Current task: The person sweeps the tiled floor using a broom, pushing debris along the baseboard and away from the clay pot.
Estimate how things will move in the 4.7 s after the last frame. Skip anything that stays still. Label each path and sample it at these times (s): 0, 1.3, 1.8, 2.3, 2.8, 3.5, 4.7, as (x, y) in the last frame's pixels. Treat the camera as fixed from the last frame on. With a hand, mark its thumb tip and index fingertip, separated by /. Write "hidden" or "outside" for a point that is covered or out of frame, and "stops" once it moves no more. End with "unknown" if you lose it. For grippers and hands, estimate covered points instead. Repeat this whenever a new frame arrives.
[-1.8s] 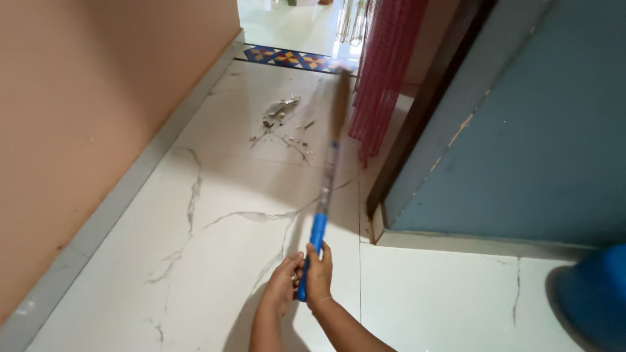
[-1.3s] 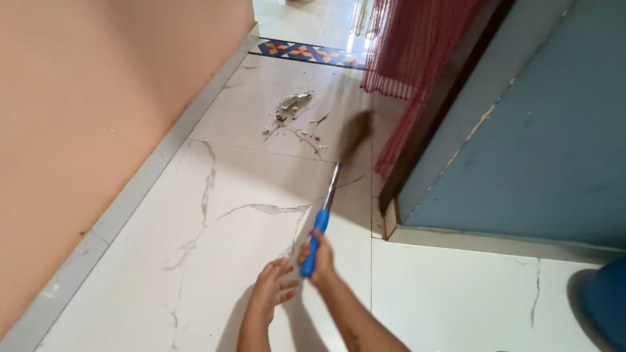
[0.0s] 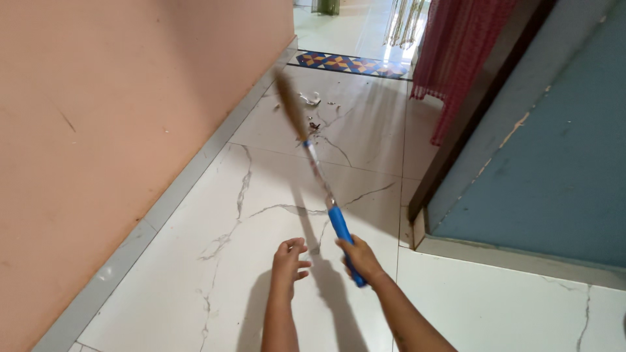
grass broom with blue handle: (318, 173) (285, 180) (306, 173) (307, 177) (285, 186) (289, 189) (292, 169)
left hand: (301, 239)/(301, 242) (315, 218)/(326, 233) (318, 218)/(319, 219) (318, 218)/(319, 216) (333, 215)/(310, 215) (330, 209)/(316, 213) (280, 215)/(281, 213)
right hand: (338, 241)/(342, 246) (330, 219)/(334, 234) (322, 226)/(324, 239) (320, 228)/(319, 238) (330, 214)/(313, 221) (333, 209)/(333, 219) (316, 223)/(306, 219)

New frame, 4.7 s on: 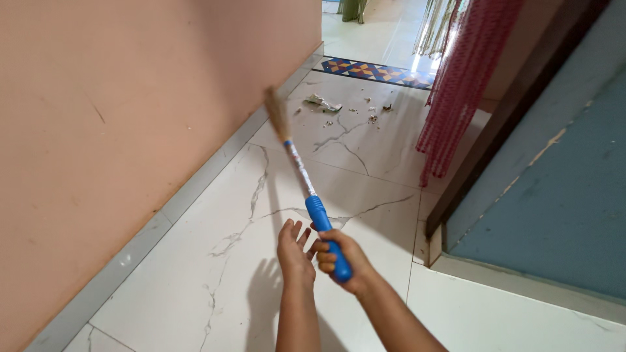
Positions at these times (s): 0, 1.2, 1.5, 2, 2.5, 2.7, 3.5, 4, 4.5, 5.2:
grass broom with blue handle: (302, 176) (355, 171) (388, 208) (393, 166) (362, 199) (369, 180) (348, 177) (290, 193) (266, 190) (212, 166)
left hand: (288, 222)/(290, 220) (304, 218)/(308, 213) (327, 226)/(331, 226) (327, 225)/(328, 223) (335, 230)/(335, 227) (333, 233)/(333, 230) (327, 228)/(326, 227) (304, 228)/(288, 225) (257, 221)/(253, 219) (195, 213)/(212, 220)
right hand: (323, 233)/(313, 228) (345, 227)/(349, 230) (350, 241)/(350, 245) (366, 214)/(367, 211) (353, 237)/(345, 243) (369, 221)/(360, 226) (359, 218)/(350, 216) (308, 239)/(309, 244) (269, 229)/(273, 233) (207, 212)/(211, 210)

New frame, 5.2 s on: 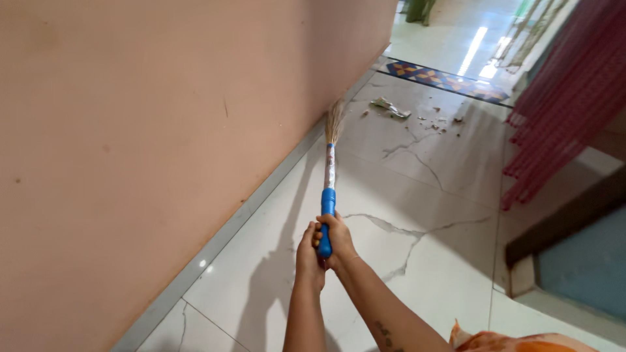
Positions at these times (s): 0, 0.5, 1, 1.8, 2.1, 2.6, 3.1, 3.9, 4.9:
grass broom with blue handle: (330, 174) (378, 145) (435, 124) (508, 160) (487, 135) (486, 133) (473, 157) (455, 127) (456, 103)
left hand: (311, 220)/(322, 227) (367, 195)/(357, 199) (423, 146)/(405, 149) (468, 188)/(462, 196) (455, 169)/(458, 178) (436, 179)/(432, 188) (428, 175)/(426, 181) (440, 158)/(436, 164) (438, 160)/(437, 168)
right hand: (322, 219)/(324, 217) (369, 181)/(368, 180) (425, 158)/(423, 158) (468, 185)/(484, 183) (465, 172)/(476, 165) (466, 163)/(470, 162) (433, 183)/(444, 183) (463, 168)/(464, 178) (464, 147)/(463, 153)

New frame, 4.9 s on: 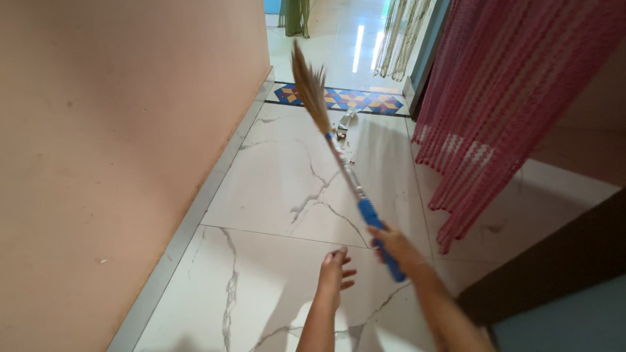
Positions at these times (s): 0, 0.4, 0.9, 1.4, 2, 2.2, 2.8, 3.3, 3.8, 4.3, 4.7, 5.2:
grass broom with blue handle: (343, 166) (282, 198) (288, 193) (290, 195) (309, 191) (297, 204) (339, 173) (373, 226) (394, 156) (321, 240) (320, 193) (279, 188)
left hand: (344, 249)/(345, 252) (285, 224)/(310, 217) (317, 224)/(305, 216) (317, 237)/(295, 220) (323, 227)/(314, 216) (321, 225)/(310, 215) (325, 224)/(322, 213) (310, 227)/(317, 220) (313, 230)/(319, 225) (269, 242)/(288, 240) (260, 233)/(277, 229) (269, 232)/(285, 229)
right hand: (369, 227)/(371, 230) (319, 229)/(310, 238) (318, 240)/(319, 253) (317, 240)/(314, 252) (333, 233)/(331, 246) (350, 225)/(343, 231) (346, 226)/(345, 231) (340, 247)/(333, 250) (373, 206)/(373, 209) (262, 270)/(254, 270) (285, 229)/(279, 230) (304, 224)/(290, 223)

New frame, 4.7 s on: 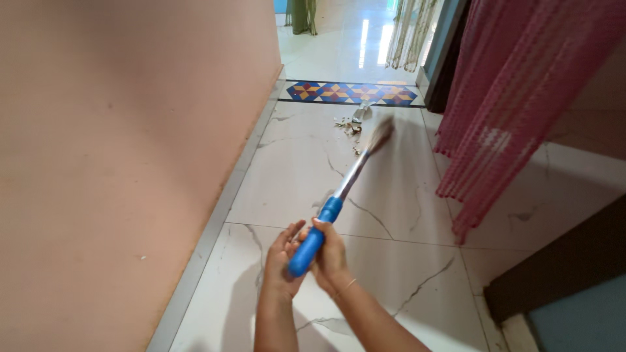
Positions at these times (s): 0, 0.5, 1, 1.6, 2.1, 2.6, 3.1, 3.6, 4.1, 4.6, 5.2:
grass broom with blue handle: (347, 184) (307, 181) (318, 179) (329, 176) (298, 183) (267, 168) (273, 171) (295, 171) (325, 165) (326, 159) (400, 186)
left hand: (290, 225)/(305, 221) (299, 224)/(313, 221) (326, 216)/(335, 226) (331, 220)/(343, 220) (321, 205)/(343, 217) (274, 186)/(280, 196) (256, 202)/(270, 205) (276, 210)/(282, 205) (308, 212)/(310, 203) (292, 213)/(298, 207) (381, 223)/(377, 234)
right hand: (316, 220)/(309, 222) (334, 215)/(319, 214) (340, 229)/(341, 236) (351, 212)/(341, 214) (337, 205)/(335, 213) (280, 191)/(280, 198) (273, 190)/(270, 194) (283, 203)/(279, 205) (307, 199)/(304, 202) (292, 197)/(285, 202) (367, 212)/(356, 220)

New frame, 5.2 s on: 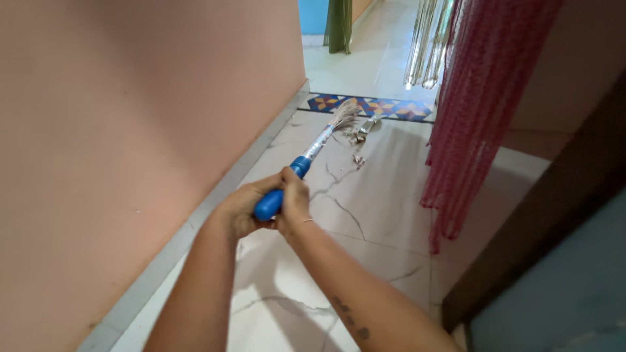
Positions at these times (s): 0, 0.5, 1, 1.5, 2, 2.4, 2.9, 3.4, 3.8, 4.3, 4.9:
grass broom with blue handle: (312, 153) (354, 174) (317, 161) (319, 177) (321, 175) (316, 178) (334, 163) (346, 225) (329, 184) (321, 162) (312, 177)
crumpled silver-green wrapper: (370, 125) (370, 125) (370, 125) (370, 125) (370, 125) (370, 125) (370, 125) (370, 125) (357, 118) (329, 110) (329, 110)
pile of small debris scraps: (357, 145) (357, 145) (357, 145) (357, 145) (357, 145) (357, 145) (357, 145) (357, 145) (331, 145) (324, 130) (324, 130)
left hand: (282, 174)/(289, 189) (319, 194)/(324, 204) (326, 218)/(315, 206) (337, 220)/(317, 208) (338, 219)/(316, 204) (335, 217)/(312, 202) (325, 215)/(321, 196) (301, 264)/(309, 253) (323, 230)/(316, 218) (341, 211)/(321, 205) (328, 199)/(318, 201)
right hand: (283, 170)/(278, 177) (324, 195)/(326, 195) (322, 210)/(325, 199) (329, 219)/(326, 216) (329, 215)/(325, 214) (324, 216)/(319, 212) (328, 207)/(333, 202) (302, 262)/(310, 261) (322, 218)/(313, 224) (341, 195)/(320, 195) (334, 205)/(324, 214)

